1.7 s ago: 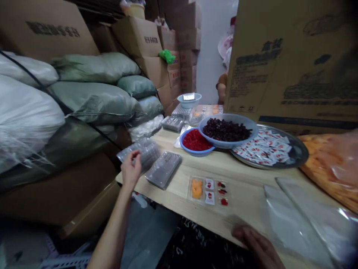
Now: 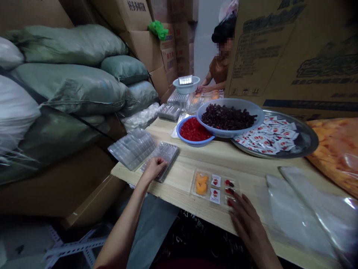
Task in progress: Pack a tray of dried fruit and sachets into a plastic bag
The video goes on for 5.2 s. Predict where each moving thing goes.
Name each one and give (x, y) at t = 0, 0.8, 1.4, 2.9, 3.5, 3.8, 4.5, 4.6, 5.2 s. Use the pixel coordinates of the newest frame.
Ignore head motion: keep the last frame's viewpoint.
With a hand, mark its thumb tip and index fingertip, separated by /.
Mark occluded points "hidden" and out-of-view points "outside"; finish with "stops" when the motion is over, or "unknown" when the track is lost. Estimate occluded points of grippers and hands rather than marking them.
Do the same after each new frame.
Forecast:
clear tray filled with dried fruit and sachets: (215, 188) (215, 188) (217, 189) (214, 189) (217, 189) (236, 192) (252, 212) (253, 214) (259, 213)
clear flat plastic lid: (162, 159) (194, 185) (218, 192) (212, 188) (216, 189) (234, 192) (250, 211) (251, 214) (257, 212)
clear plastic bag: (291, 217) (291, 217) (291, 217) (291, 217) (277, 203) (282, 206) (271, 207) (269, 210) (286, 214)
left hand: (167, 162)/(165, 167) (179, 182)/(177, 185) (200, 181)/(196, 171) (204, 190)/(205, 186) (204, 189)/(207, 186) (222, 191)/(222, 187) (237, 209)/(232, 198) (238, 211)/(233, 199) (244, 208)/(240, 197)
right hand: (234, 216)/(229, 201) (230, 195)/(230, 179) (246, 195)/(249, 190) (268, 213)/(266, 209) (268, 207)/(281, 217) (277, 209)/(283, 219) (282, 208)/(280, 206) (280, 204)/(277, 202) (282, 194)/(283, 200)

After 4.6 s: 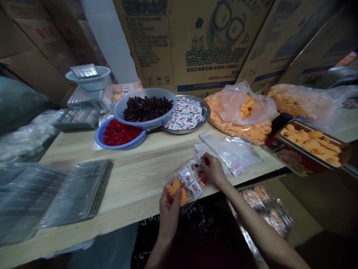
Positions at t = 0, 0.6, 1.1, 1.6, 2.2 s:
clear tray filled with dried fruit and sachets: (189, 183) (191, 180) (194, 180) (198, 177) (198, 175)
clear flat plastic lid: (189, 183) (191, 180) (194, 180) (198, 177) (199, 175)
clear plastic bag: (199, 172) (206, 168) stops
left hand: (179, 188)/(176, 180) (182, 183)/(180, 175) (187, 182)/(186, 179) (189, 182)/(188, 177) (190, 177)/(189, 176)
right hand: (203, 163)/(202, 163) (202, 155)/(204, 159) (201, 157)/(200, 160) (215, 175)/(215, 178) (216, 177)/(214, 178)

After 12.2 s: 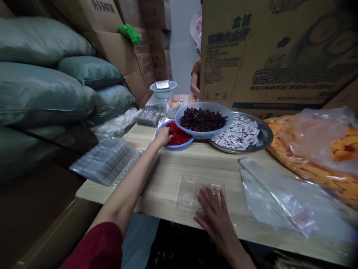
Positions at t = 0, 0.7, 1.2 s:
left hand: (173, 137)/(171, 134) (178, 114)/(179, 113) (198, 118)/(198, 117)
right hand: (198, 213)/(197, 197) (235, 208)/(232, 197) (241, 216)/(237, 204)

